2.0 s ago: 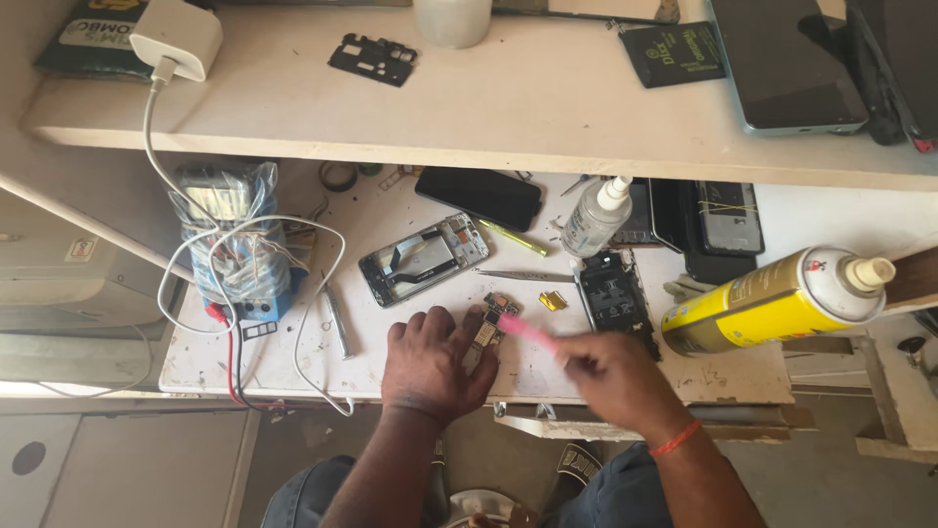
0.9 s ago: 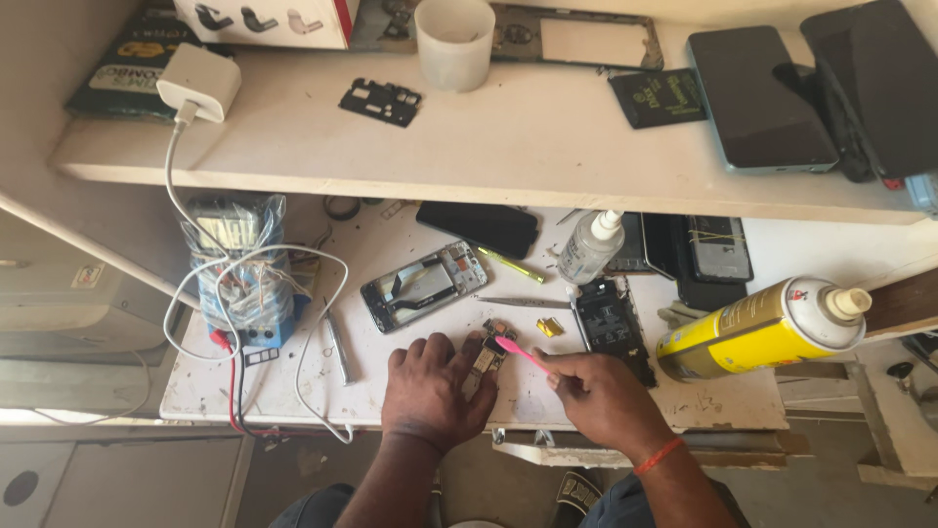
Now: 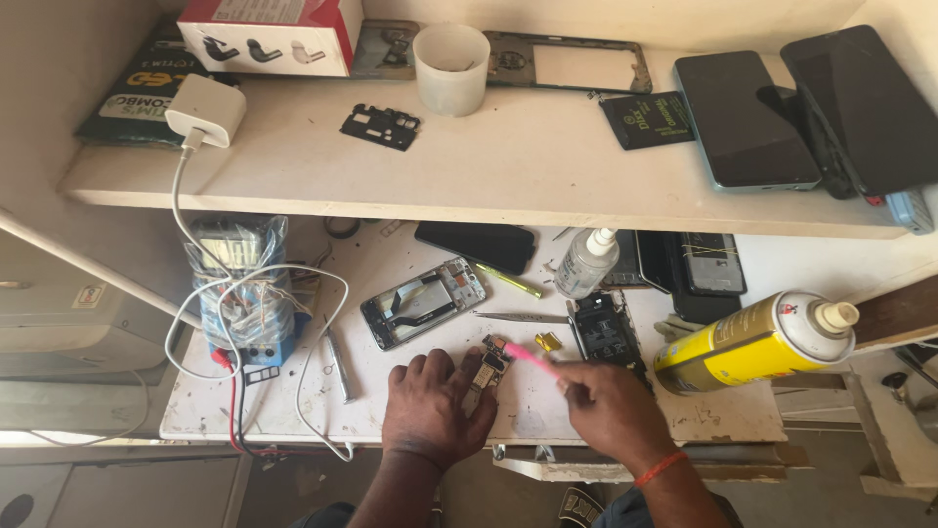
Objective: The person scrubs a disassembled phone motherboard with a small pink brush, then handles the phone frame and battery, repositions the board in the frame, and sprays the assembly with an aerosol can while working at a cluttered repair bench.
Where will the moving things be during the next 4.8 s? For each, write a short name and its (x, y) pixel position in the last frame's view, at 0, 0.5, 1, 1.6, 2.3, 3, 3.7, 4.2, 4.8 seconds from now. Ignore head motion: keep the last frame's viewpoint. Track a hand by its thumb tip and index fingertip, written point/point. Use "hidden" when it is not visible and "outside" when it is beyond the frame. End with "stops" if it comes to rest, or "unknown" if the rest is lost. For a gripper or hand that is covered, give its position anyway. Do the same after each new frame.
pink toothbrush: (539, 364) (531, 374) (537, 368) (520, 371) (520, 368) (533, 386) (535, 385) (527, 367) (537, 378)
right hand: (568, 388)/(551, 373) (553, 395)/(532, 365) (569, 388)/(543, 361) (551, 398)/(520, 362) (553, 391)/(530, 368) (560, 407)/(538, 382) (562, 406)/(543, 382) (562, 390)/(535, 367) (561, 395)/(545, 377)

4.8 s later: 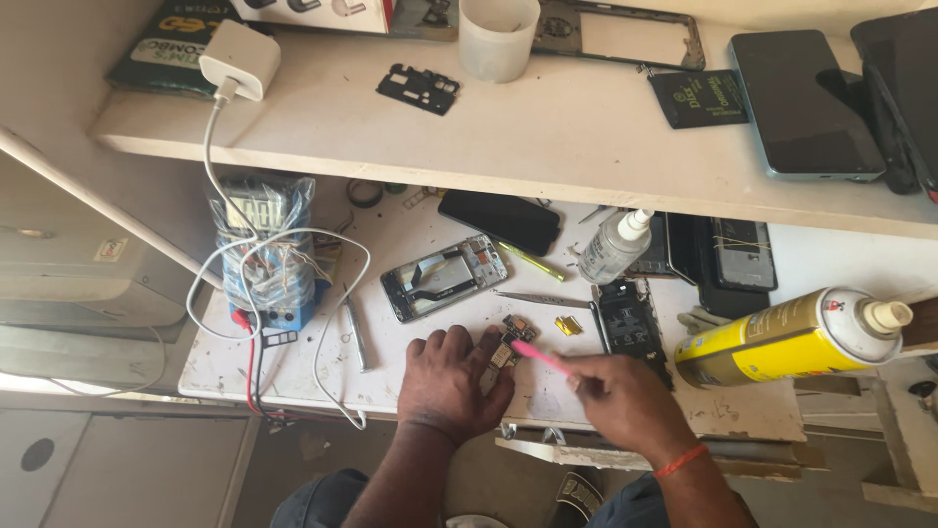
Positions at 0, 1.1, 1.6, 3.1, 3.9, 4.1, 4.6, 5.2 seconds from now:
pink toothbrush: (548, 361) (532, 355) (549, 351) (528, 359) (524, 326) (540, 320) (559, 320) (548, 350)
phone motherboard: (507, 346) (507, 346) (506, 345) (506, 345) (505, 349) (537, 338) (513, 339) (509, 340)
left hand: (506, 376)/(495, 328) (507, 375)/(496, 331) (505, 377)/(496, 330) (505, 376)/(490, 321) (505, 377)/(493, 324) (504, 379)/(478, 309) (504, 376)/(478, 319) (503, 372)/(492, 334)
right hand: (571, 380)/(556, 361) (559, 375)/(544, 356) (576, 372)/(556, 353) (555, 379)/(533, 354) (519, 354)/(536, 326) (533, 343)/(551, 329) (575, 352)/(569, 330) (578, 376)/(555, 353)

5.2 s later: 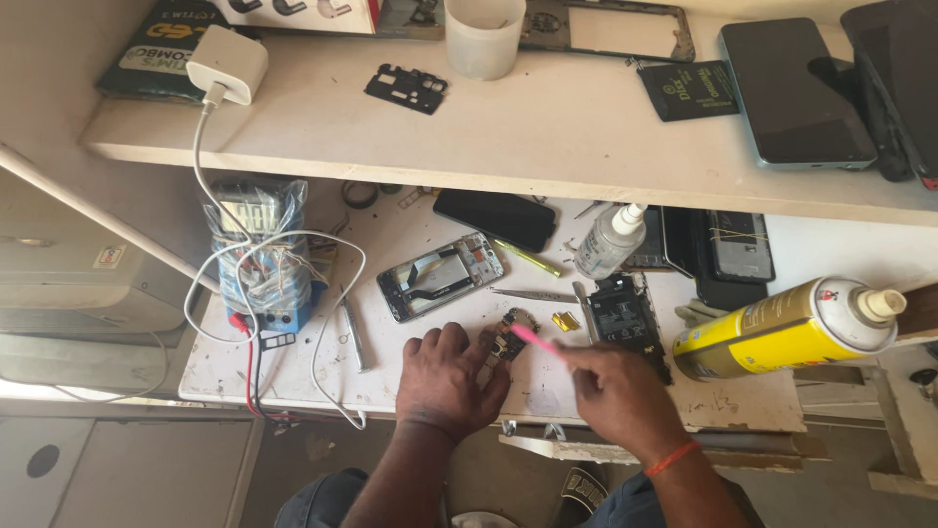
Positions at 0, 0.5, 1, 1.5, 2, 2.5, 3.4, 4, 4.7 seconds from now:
pink toothbrush: (548, 346) (535, 360) (554, 346) (539, 361) (539, 353) (548, 359) (532, 363) (553, 343) (528, 308)
right hand: (579, 372)/(555, 349) (562, 378)/(541, 358) (583, 368)/(565, 345) (568, 381)/(545, 361) (568, 376)/(549, 358) (574, 380)/(555, 360) (557, 383)/(542, 362) (578, 370)/(562, 349) (581, 340)/(569, 313)

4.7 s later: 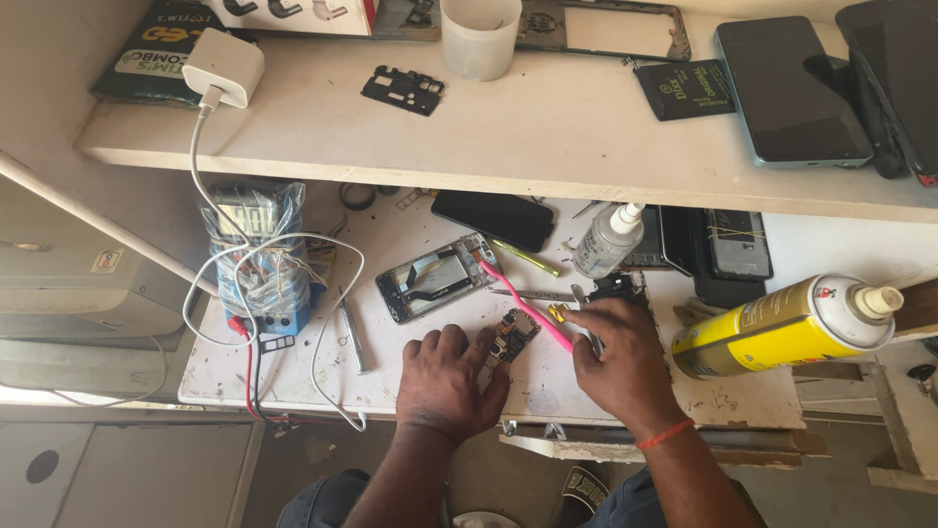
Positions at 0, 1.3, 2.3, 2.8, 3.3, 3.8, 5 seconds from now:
pink toothbrush: (528, 308) (503, 291) (500, 287) (503, 289) (505, 292) (516, 291) (514, 296)
phone motherboard: (510, 336) (492, 345) (486, 342) (489, 345) (494, 343) (506, 335) (505, 344)
small gold foil piece: (558, 312) hidden (489, 334) (489, 337) (491, 329) (538, 313) (516, 344)
left hand: (502, 372)/(489, 329) (486, 357)/(473, 338) (478, 348)/(468, 346) (480, 347)/(469, 351) (479, 350)/(471, 343) (497, 361)/(475, 335) (494, 371)/(482, 331)
right hand: (581, 339)/(569, 312) (504, 344)/(503, 323) (491, 340)/(488, 322) (496, 341)/(493, 325) (507, 330)/(501, 319) (538, 307)/(527, 302) (522, 361)/(515, 337)

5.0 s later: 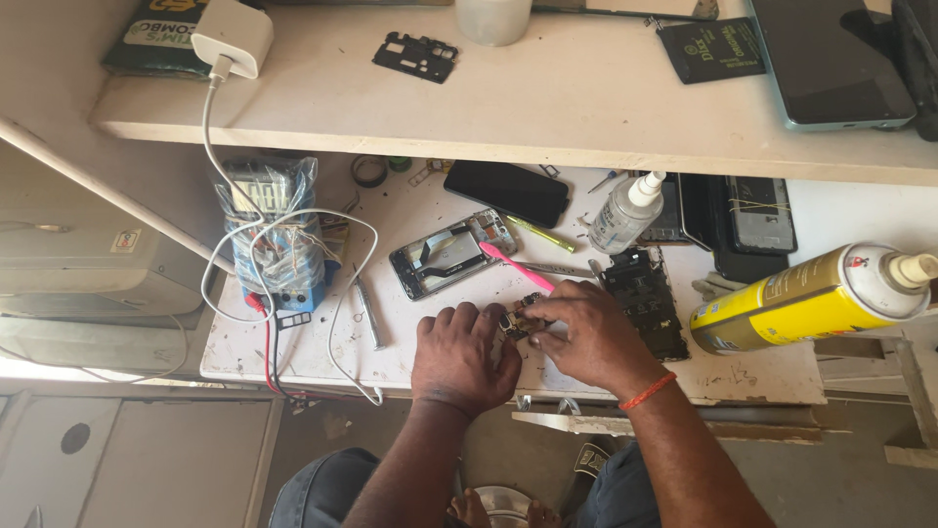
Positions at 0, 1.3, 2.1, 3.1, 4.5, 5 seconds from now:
small gold foil piece: (529, 321) (541, 318) (534, 315) (535, 315) (561, 305) (557, 308)
right hand: (536, 338)/(528, 314) (556, 322)/(546, 311) (544, 308)/(540, 301) (537, 333)/(530, 298) (567, 312)/(573, 304) (564, 302)/(556, 289)

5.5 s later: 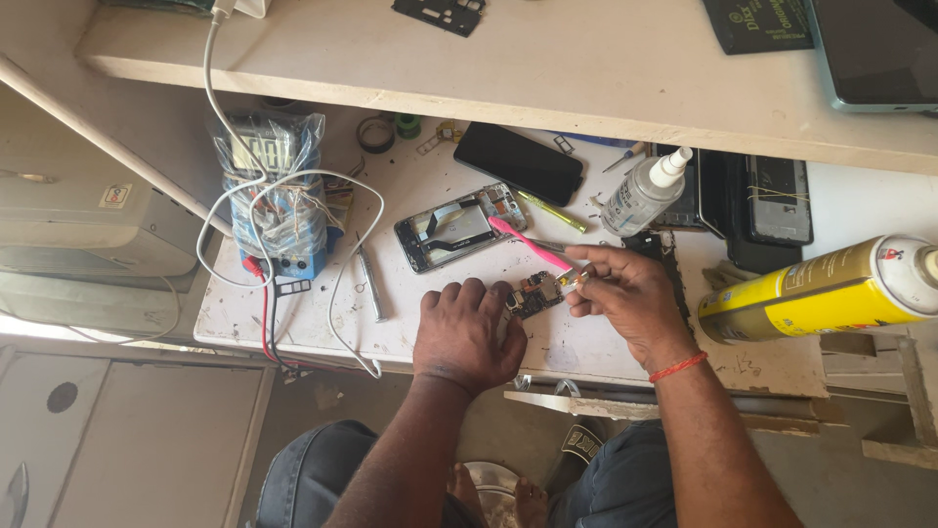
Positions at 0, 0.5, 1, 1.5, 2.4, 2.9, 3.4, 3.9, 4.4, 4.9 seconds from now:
small gold foil piece: (575, 280) (568, 292) (559, 290) (562, 294) (537, 296) stops
right hand: (581, 282)/(570, 257) (575, 285)/(573, 279) (568, 288)/(562, 273) (568, 289)/(554, 272) (544, 294)/(549, 293) (547, 289)/(551, 289) (573, 287)/(570, 280) (548, 312)/(538, 280) (542, 314)/(538, 284) (541, 314)/(557, 294)

